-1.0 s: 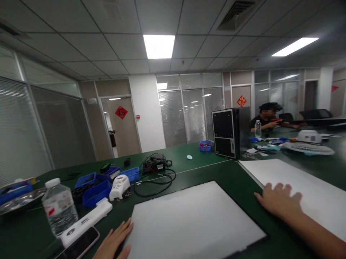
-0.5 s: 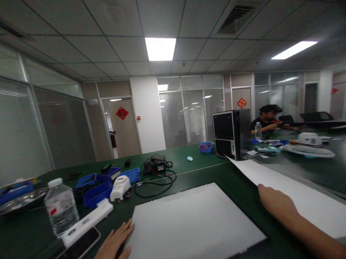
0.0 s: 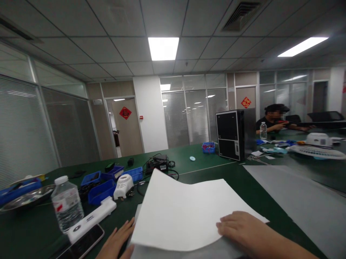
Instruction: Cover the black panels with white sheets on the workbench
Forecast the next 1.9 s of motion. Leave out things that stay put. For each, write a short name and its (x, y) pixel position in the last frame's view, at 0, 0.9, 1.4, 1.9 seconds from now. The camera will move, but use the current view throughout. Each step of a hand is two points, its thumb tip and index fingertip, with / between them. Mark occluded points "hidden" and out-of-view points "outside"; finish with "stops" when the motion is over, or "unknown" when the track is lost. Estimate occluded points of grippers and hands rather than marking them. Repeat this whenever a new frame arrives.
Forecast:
opaque white sheet: (189, 212) (186, 224) (191, 227) (191, 227)
translucent film sheet: (303, 201) (303, 201) (304, 199) (224, 186)
right hand: (230, 236)/(217, 232) (232, 239)/(218, 227) (266, 198)/(271, 201) (239, 217)/(225, 213)

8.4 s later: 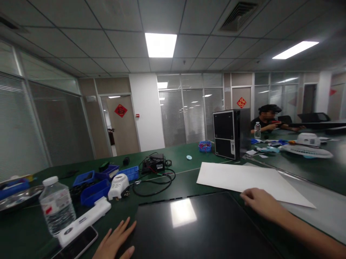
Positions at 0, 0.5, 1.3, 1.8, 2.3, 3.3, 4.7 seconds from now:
opaque white sheet: (251, 181) (244, 184) (265, 188) (265, 188) (265, 188) (204, 215) (184, 225)
translucent film sheet: hidden hidden (260, 192) (204, 214) (187, 225) (138, 231) hidden
left hand: (130, 246)/(135, 224) (127, 247)/(130, 224) (125, 245)/(129, 224) (125, 240)/(127, 221) (126, 241)/(129, 224) (124, 241)/(128, 225) (123, 244)/(128, 224)
right hand: (243, 195)/(240, 197) (241, 190)/(233, 187) (250, 193)/(245, 194) (214, 239)/(204, 233) (219, 217)/(208, 205) (214, 240)/(207, 237) (217, 246)/(200, 233)

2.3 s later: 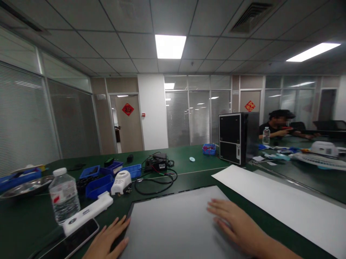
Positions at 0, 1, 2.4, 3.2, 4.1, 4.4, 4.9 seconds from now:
opaque white sheet: (278, 200) (204, 218) (184, 226) stops
translucent film sheet: (187, 227) (137, 228) hidden hidden hidden hidden hidden
translucent film sheet: (303, 207) (303, 207) (303, 207) (285, 203) (215, 202) (198, 210) (187, 223)
right hand: (220, 223)/(210, 209) (214, 245)/(207, 241) (217, 253)/(200, 237) (251, 198)/(248, 197) (229, 208)/(229, 209) (223, 214)/(219, 209) (222, 234)/(212, 221)

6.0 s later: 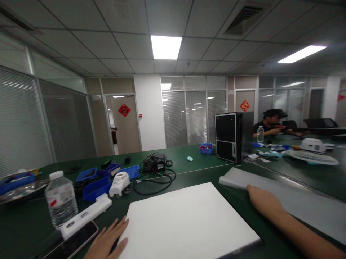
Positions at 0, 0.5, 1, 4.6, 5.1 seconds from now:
translucent film sheet: (287, 199) hidden hidden (185, 215) (185, 215)

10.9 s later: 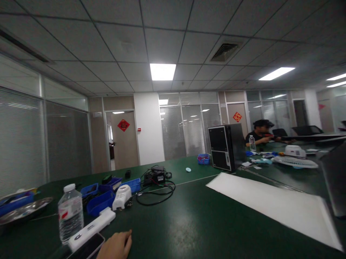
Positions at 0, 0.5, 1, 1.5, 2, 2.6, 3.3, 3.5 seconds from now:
translucent film sheet: hidden hidden hidden hidden hidden hidden (236, 194) (192, 208)
translucent film sheet: (270, 201) (270, 201) (270, 201) (262, 198) (213, 210) outside outside outside
left hand: (130, 236)/(132, 234) (130, 237)/(133, 233) (132, 232)/(134, 233) (129, 242)/(133, 230) (125, 242)/(130, 227) (133, 248)/(130, 235) stops

